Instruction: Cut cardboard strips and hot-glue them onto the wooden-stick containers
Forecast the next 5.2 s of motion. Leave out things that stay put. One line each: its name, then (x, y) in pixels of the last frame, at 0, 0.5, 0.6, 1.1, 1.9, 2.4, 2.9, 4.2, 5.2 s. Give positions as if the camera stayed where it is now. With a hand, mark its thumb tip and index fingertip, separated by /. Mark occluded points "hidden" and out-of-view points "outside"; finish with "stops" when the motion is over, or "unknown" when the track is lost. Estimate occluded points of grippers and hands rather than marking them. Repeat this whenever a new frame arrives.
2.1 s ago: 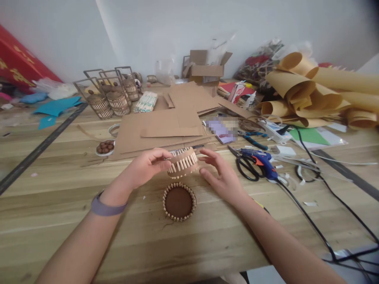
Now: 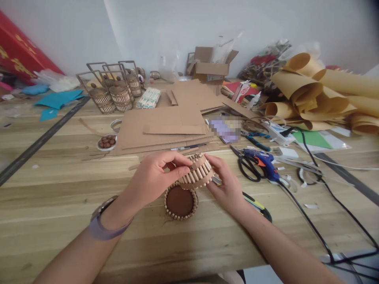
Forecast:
small round wooden-stick container: (196, 171) (177, 153) (179, 159) (178, 164) (178, 164) (178, 162) (169, 151) (168, 146) (168, 146)
round wooden-stick container: (181, 202) (181, 202) (181, 202) (181, 202) (181, 202) (181, 202) (181, 202) (178, 174) (176, 176)
long cardboard strip: hidden hidden hidden hidden (163, 122) (213, 118) (216, 123) (224, 98) (246, 113)
left hand: (189, 168)/(192, 167) (175, 157)/(179, 161) (175, 161)/(179, 164) (157, 148)/(160, 148) (153, 120)/(163, 114) (180, 187)/(184, 182) (171, 164)/(173, 170) (178, 186)/(184, 180) (177, 192)/(182, 184)
right hand: (205, 175)/(203, 155) (207, 168)/(204, 152) (206, 169)/(201, 156) (204, 171)/(197, 167) (214, 161)/(208, 156) (220, 160)/(209, 157) (220, 159)/(210, 156) (200, 175)/(199, 174) (178, 190)/(180, 187)

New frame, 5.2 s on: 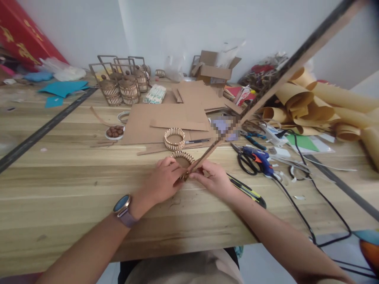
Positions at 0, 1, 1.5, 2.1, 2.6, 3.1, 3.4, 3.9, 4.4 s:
round wooden-stick container: (182, 166) (181, 164) (181, 162) (182, 162) (182, 162) (183, 162) (182, 164) (177, 161) (175, 162)
long cardboard strip: (252, 109) (229, 91) (210, 82) (131, 73) (149, 133) stops
blue hot glue gun: (259, 158) (259, 155) (259, 155) (252, 144) (216, 155) (218, 153) (218, 156) (222, 161) (212, 168)
left hand: (182, 180)/(188, 173) (185, 175)/(184, 176) (188, 173)/(187, 171) (161, 149)/(163, 153) (151, 154)/(149, 147) (184, 175)/(185, 166) (180, 179)/(179, 177) (181, 171)/(177, 172) (180, 171)/(179, 170)
right hand: (187, 174)/(188, 174) (252, 151)/(251, 155) (262, 160)/(262, 165) (246, 156)/(251, 154) (207, 164)/(206, 163) (208, 158)/(207, 159) (208, 159)/(207, 161) (208, 169)/(210, 170) (196, 175)/(194, 173)

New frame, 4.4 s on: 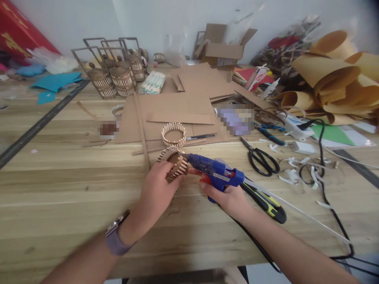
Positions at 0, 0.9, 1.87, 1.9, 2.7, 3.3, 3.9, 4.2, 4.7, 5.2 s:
round wooden-stick container: (173, 164) (177, 166) (167, 155) stops
blue hot glue gun: (217, 172) (217, 173) (223, 171) (223, 171) (219, 173) (220, 179) (219, 183) (219, 184) (217, 187) (213, 190)
left hand: (179, 174)/(178, 173) (185, 177)/(180, 179) (173, 167)/(171, 166) (173, 166)/(170, 166) (172, 167)/(169, 169) stops
right hand: (197, 183)/(195, 178) (196, 183)/(197, 181) (208, 179)/(210, 186) (207, 179)/(210, 186) (204, 181)/(208, 187) (201, 187)/(210, 187) (201, 191)/(212, 193) (202, 192)/(211, 190) (197, 192)/(211, 189) (199, 191)/(203, 189)

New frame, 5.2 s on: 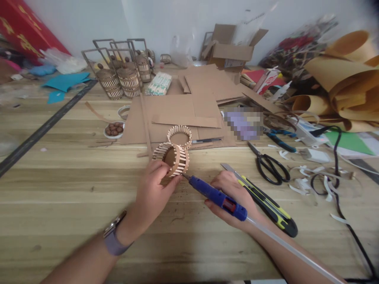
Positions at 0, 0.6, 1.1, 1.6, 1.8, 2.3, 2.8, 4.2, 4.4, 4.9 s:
right hand: (205, 198)/(209, 196) (205, 196)/(216, 200) (205, 197)/(217, 201) (204, 196)/(209, 196) (204, 197)/(209, 197) (204, 196)/(215, 200) stops

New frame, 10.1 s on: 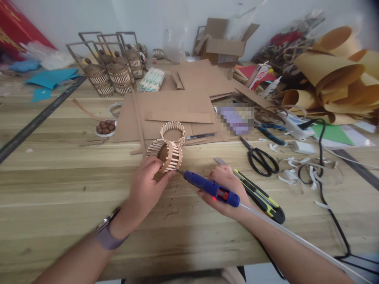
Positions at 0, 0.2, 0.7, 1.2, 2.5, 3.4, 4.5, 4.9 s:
blue hot glue gun: (213, 189) (213, 189) (213, 190) (214, 191) (215, 186) (217, 182) stops
right hand: (200, 189)/(207, 192) (200, 190)/(208, 192) (200, 190)/(211, 193) (200, 190)/(212, 194) (200, 188)/(216, 194) (202, 188)/(212, 192) (201, 190)/(203, 187) (201, 190)/(204, 188)

